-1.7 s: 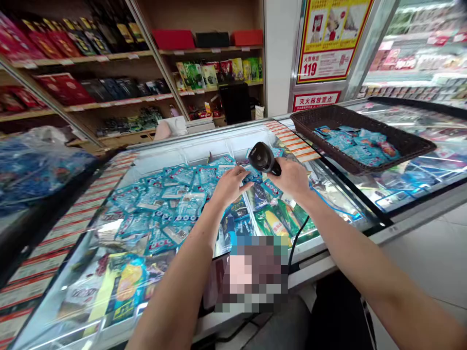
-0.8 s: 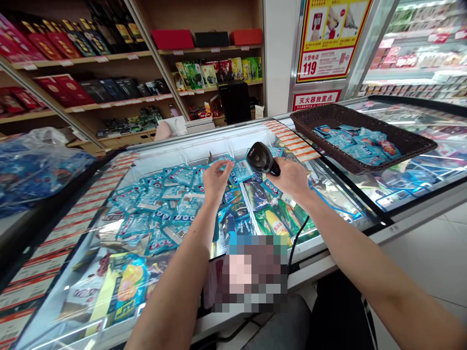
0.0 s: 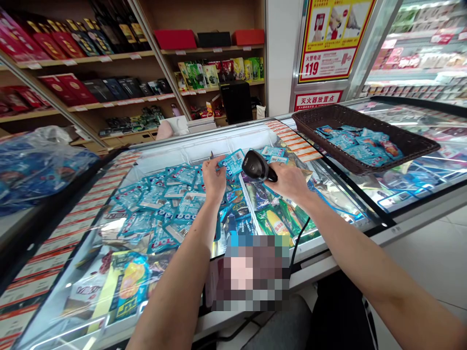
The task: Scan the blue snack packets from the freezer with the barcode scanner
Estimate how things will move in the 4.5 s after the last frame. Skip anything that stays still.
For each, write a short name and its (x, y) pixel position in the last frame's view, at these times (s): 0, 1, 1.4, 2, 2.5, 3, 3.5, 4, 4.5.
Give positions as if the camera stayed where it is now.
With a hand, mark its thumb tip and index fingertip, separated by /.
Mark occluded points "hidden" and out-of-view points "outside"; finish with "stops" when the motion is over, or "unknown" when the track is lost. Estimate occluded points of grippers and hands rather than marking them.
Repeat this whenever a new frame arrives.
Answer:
black barcode scanner: (258, 167) (261, 162) (273, 154) (282, 155) (281, 160) (271, 175) (271, 175) (271, 175) (280, 162)
blue snack packet: hidden hidden hidden (256, 175) (258, 172) (247, 170) (246, 169) (248, 168) (251, 170)
left hand: (224, 168)/(225, 156) (220, 169)/(222, 157) (240, 173)/(243, 172) (262, 179)/(256, 175) (259, 180)/(252, 166) (249, 176)/(243, 166) stops
right hand: (265, 179)/(269, 170) (268, 175)/(272, 168) (277, 167)/(284, 163) (288, 168)/(294, 162) (289, 172)/(291, 165) (283, 187)/(281, 177) (283, 186)/(282, 176) (283, 186)/(282, 176) (289, 177)/(293, 169)

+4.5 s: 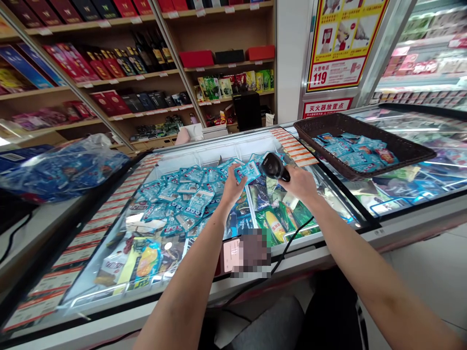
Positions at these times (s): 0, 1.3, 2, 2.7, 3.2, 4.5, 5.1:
black barcode scanner: (274, 166) (282, 160) (272, 169) (269, 173) (269, 173) (284, 160) (291, 152)
blue snack packet: hidden (262, 164) (253, 169) (252, 169) (251, 170) hidden hidden
left hand: (246, 178)/(240, 167) (274, 170)/(264, 170) (253, 178)/(246, 165) (251, 178)/(247, 165) (251, 178)/(247, 165) (256, 169)/(255, 163) (274, 161)/(270, 158)
right hand: (280, 179)/(285, 173) (285, 171)/(291, 167) (280, 180)/(284, 174) (277, 184)/(281, 177) (277, 184)/(282, 177) (287, 171)/(293, 167) (291, 162)/(297, 164)

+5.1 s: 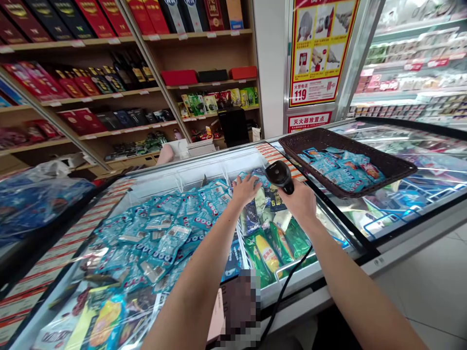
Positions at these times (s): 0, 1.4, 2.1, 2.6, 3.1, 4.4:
black barcode scanner: (279, 176) (257, 198) (249, 207) (249, 207) (262, 192) (266, 189)
blue snack packet: (252, 178) (229, 201) (229, 202) (229, 202) (228, 200) hidden
left hand: (262, 183)/(258, 179) (222, 203)/(222, 197) (224, 203)/(224, 195) (224, 203)/(225, 195) (222, 206)/(225, 192) (261, 213)/(249, 200)
right hand: (280, 187)/(286, 188) (266, 210)/(269, 201) (260, 219)/(262, 209) (260, 220)/(262, 209) (269, 206)/(275, 198) (272, 201)/(277, 195)

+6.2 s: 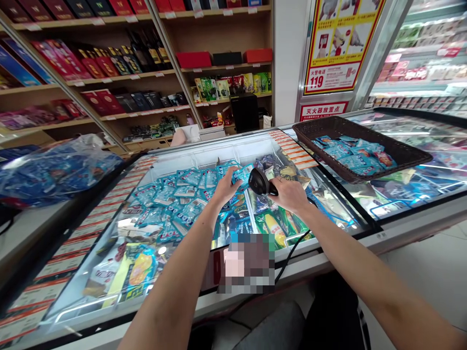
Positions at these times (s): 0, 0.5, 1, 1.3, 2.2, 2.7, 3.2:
blue snack packet: (243, 176) (238, 177) (239, 176) (239, 176) (232, 172) hidden hidden
left hand: (242, 181)/(239, 170) (237, 183)/(236, 172) (238, 183)/(236, 172) (239, 183)/(236, 172) (237, 181)/(232, 168) (218, 193)/(204, 164) (206, 211)/(197, 174)
right hand: (271, 193)/(273, 186) (268, 196)/(268, 187) (267, 197)/(269, 187) (268, 195)/(269, 187) (268, 195)/(272, 183) (260, 184)/(260, 153) (253, 200)/(240, 168)

